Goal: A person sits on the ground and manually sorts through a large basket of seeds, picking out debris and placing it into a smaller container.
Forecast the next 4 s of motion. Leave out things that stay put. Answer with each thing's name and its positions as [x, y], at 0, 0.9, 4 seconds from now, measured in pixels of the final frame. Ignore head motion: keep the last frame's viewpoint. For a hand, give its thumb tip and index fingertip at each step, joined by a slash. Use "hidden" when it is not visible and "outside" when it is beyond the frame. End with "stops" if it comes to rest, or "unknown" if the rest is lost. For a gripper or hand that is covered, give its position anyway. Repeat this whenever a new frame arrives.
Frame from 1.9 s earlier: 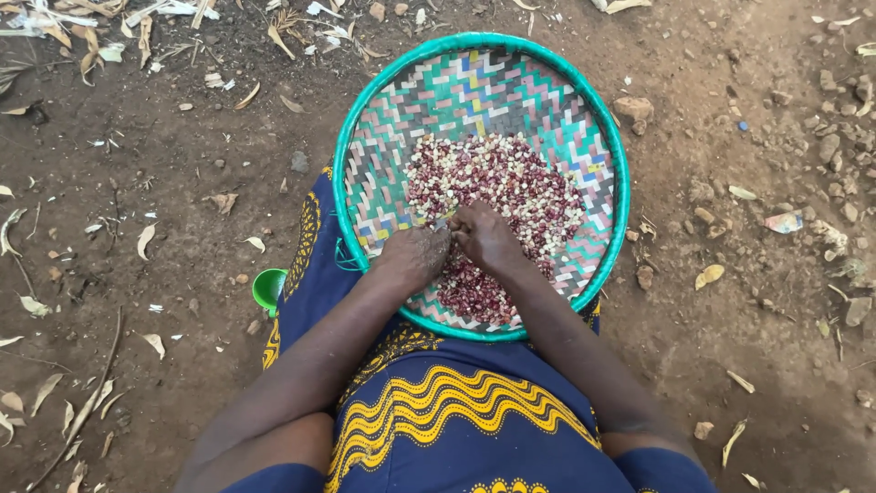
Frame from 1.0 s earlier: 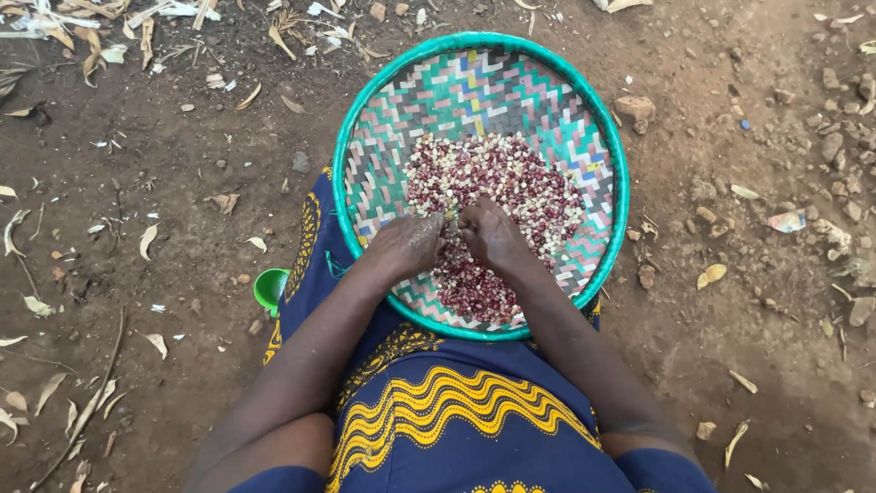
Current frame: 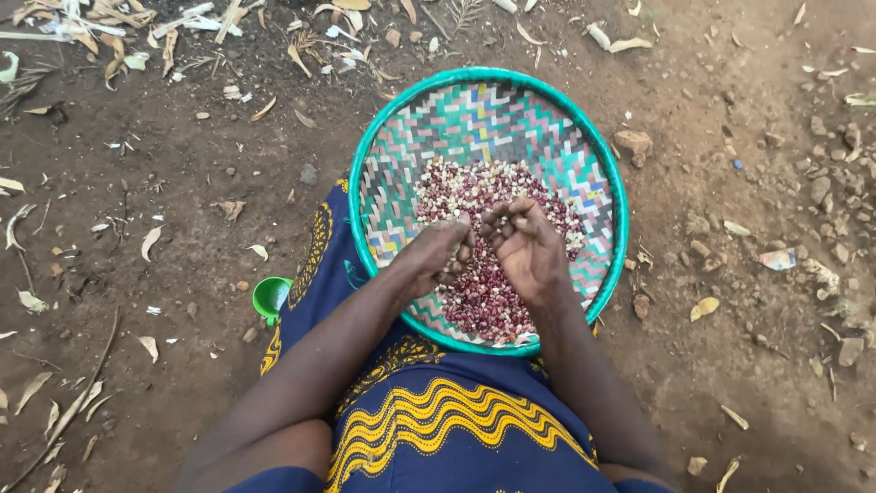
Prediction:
left hand: [461, 221]/[470, 243] [478, 226]/[522, 229] [457, 255]/[462, 253]
right hand: [518, 220]/[517, 209] [507, 239]/[491, 230] unknown

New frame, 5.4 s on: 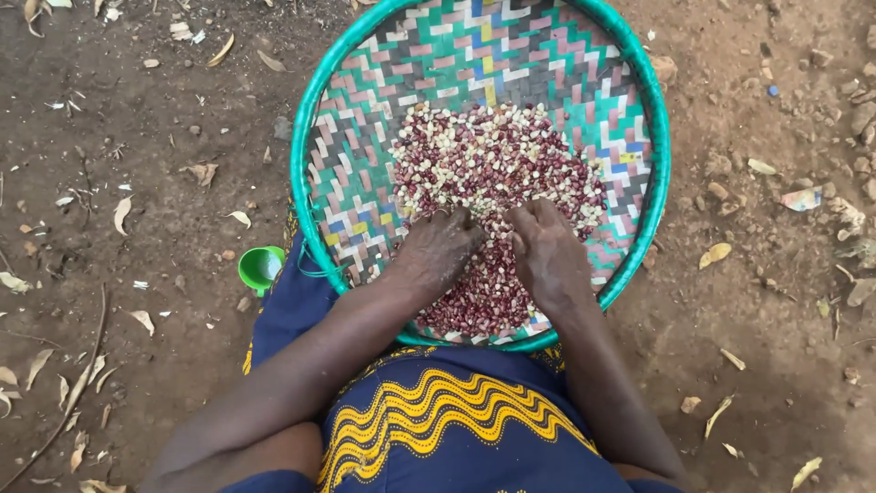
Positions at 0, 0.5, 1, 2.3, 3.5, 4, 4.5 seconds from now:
left hand: [458, 244]/[472, 241] [432, 238]/[442, 228] [446, 226]/[454, 220] [452, 230]/[467, 226] [449, 229]/[458, 222] [440, 247]/[455, 243] [435, 251]/[445, 243]
right hand: [520, 240]/[508, 223] [484, 247]/[479, 241] [506, 235]/[505, 217] [489, 237]/[484, 229] [480, 238]/[480, 230] [527, 215]/[521, 208] [465, 260]/[462, 251]

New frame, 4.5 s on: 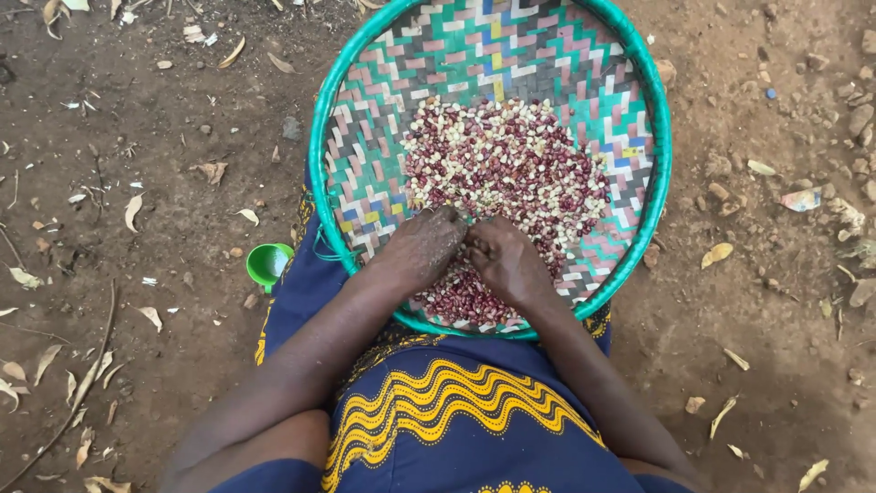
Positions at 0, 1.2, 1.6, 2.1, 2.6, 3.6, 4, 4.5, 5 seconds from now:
left hand: [442, 244]/[452, 237] [462, 217]/[458, 225] [434, 235]/[438, 234] [443, 243]/[454, 240] [459, 211]/[459, 206] [439, 236]/[448, 228] [464, 231]/[462, 230] [448, 243]/[459, 241] [450, 239]/[453, 237]
right hand: [471, 254]/[469, 245] [470, 243]/[464, 238] [472, 249]/[466, 241] [509, 233]/[508, 218] [465, 260]/[467, 248] [491, 256]/[487, 247] [485, 258]/[488, 250] [477, 258]/[478, 245] [492, 244]/[488, 235]

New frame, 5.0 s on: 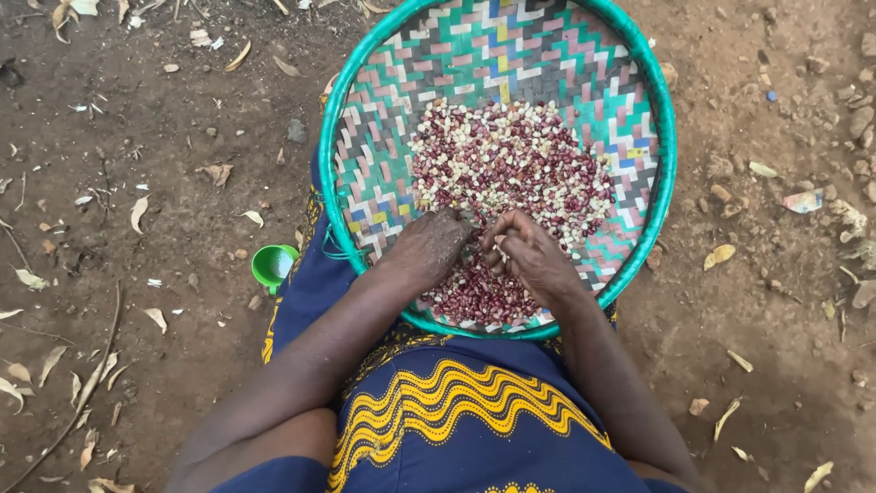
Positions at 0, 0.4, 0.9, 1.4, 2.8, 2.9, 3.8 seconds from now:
left hand: [454, 241]/[457, 239] [451, 221]/[450, 215] [452, 243]/[457, 241] [464, 227]/[463, 223] [441, 242]/[441, 244] [435, 235]/[436, 234] [434, 242]/[435, 239]
right hand: [496, 245]/[493, 236] [474, 260]/[473, 250] [495, 243]/[494, 242] [465, 282]/[466, 270] [472, 267]/[462, 254] [453, 277]/[444, 267] [448, 249]/[440, 252]

